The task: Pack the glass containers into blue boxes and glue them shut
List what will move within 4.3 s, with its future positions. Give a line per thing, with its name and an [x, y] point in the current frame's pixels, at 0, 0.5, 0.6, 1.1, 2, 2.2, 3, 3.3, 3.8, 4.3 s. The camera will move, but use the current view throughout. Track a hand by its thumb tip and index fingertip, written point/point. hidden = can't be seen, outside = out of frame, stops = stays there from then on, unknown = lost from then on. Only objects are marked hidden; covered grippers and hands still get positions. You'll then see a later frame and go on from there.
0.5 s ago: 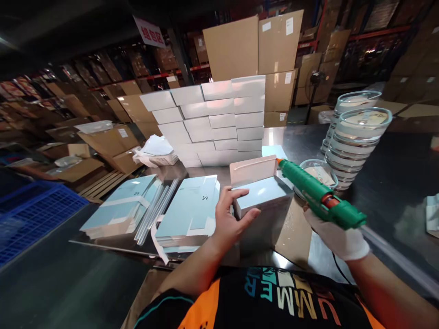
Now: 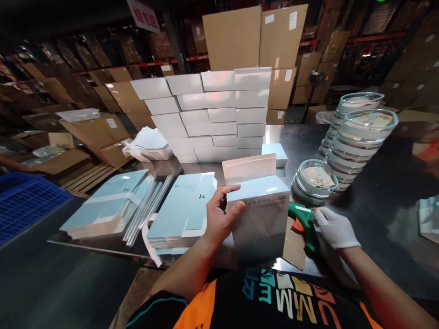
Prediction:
green hot glue gun: [303, 220] [318, 221] stops
light blue cardboard box: [257, 212] [260, 219] [263, 224] [268, 217] [283, 152] [317, 160] [287, 183] [275, 226] [265, 216] [259, 220]
oval glass container with lid: [316, 177] [316, 177] [316, 177] [316, 177] [316, 176] [325, 174] [418, 153] [324, 219] [263, 203] hidden
left hand: [247, 201]/[241, 188] [251, 209]/[241, 194] [253, 210]/[246, 193] [259, 216]/[260, 205] [280, 186]/[276, 177] [304, 188]/[303, 184] [269, 208]/[253, 185] [262, 235]/[252, 207] [256, 226]/[246, 204] [252, 226]/[244, 206]
right hand: [308, 205]/[309, 213] [288, 202]/[282, 186] [287, 219]/[284, 193] [289, 216]/[281, 206] [321, 186]/[318, 186] [333, 185]/[328, 181] outside [358, 198]/[342, 196] [289, 225]/[284, 195] [296, 198]/[294, 191]

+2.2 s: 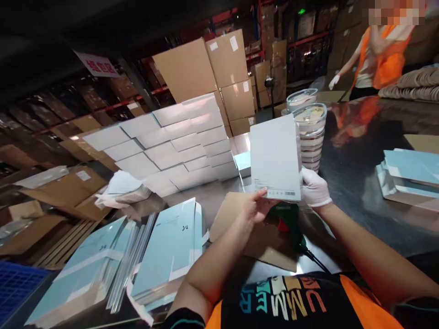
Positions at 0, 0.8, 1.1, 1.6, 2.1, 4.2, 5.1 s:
green hot glue gun: [288, 216] [288, 216] [288, 216] [288, 216] [288, 216] [274, 202] [277, 244]
light blue cardboard box: [275, 159] [258, 187] [259, 232] [241, 228] [239, 232] [231, 228] [238, 233]
oval glass container with lid: [287, 168] [326, 140] [273, 220] [235, 216] hidden hidden hidden
left hand: [267, 189]/[269, 184] [245, 218]/[228, 199] [247, 247]/[234, 221] [234, 241]/[224, 221] [233, 242]/[223, 224] [224, 230]/[217, 217] [225, 233]/[223, 221]
right hand: [295, 177]/[291, 174] [361, 144]/[360, 135] [281, 197]/[282, 193] [257, 231]/[252, 202] [265, 200]/[264, 194] [270, 216]/[275, 216] [240, 217]/[242, 202]

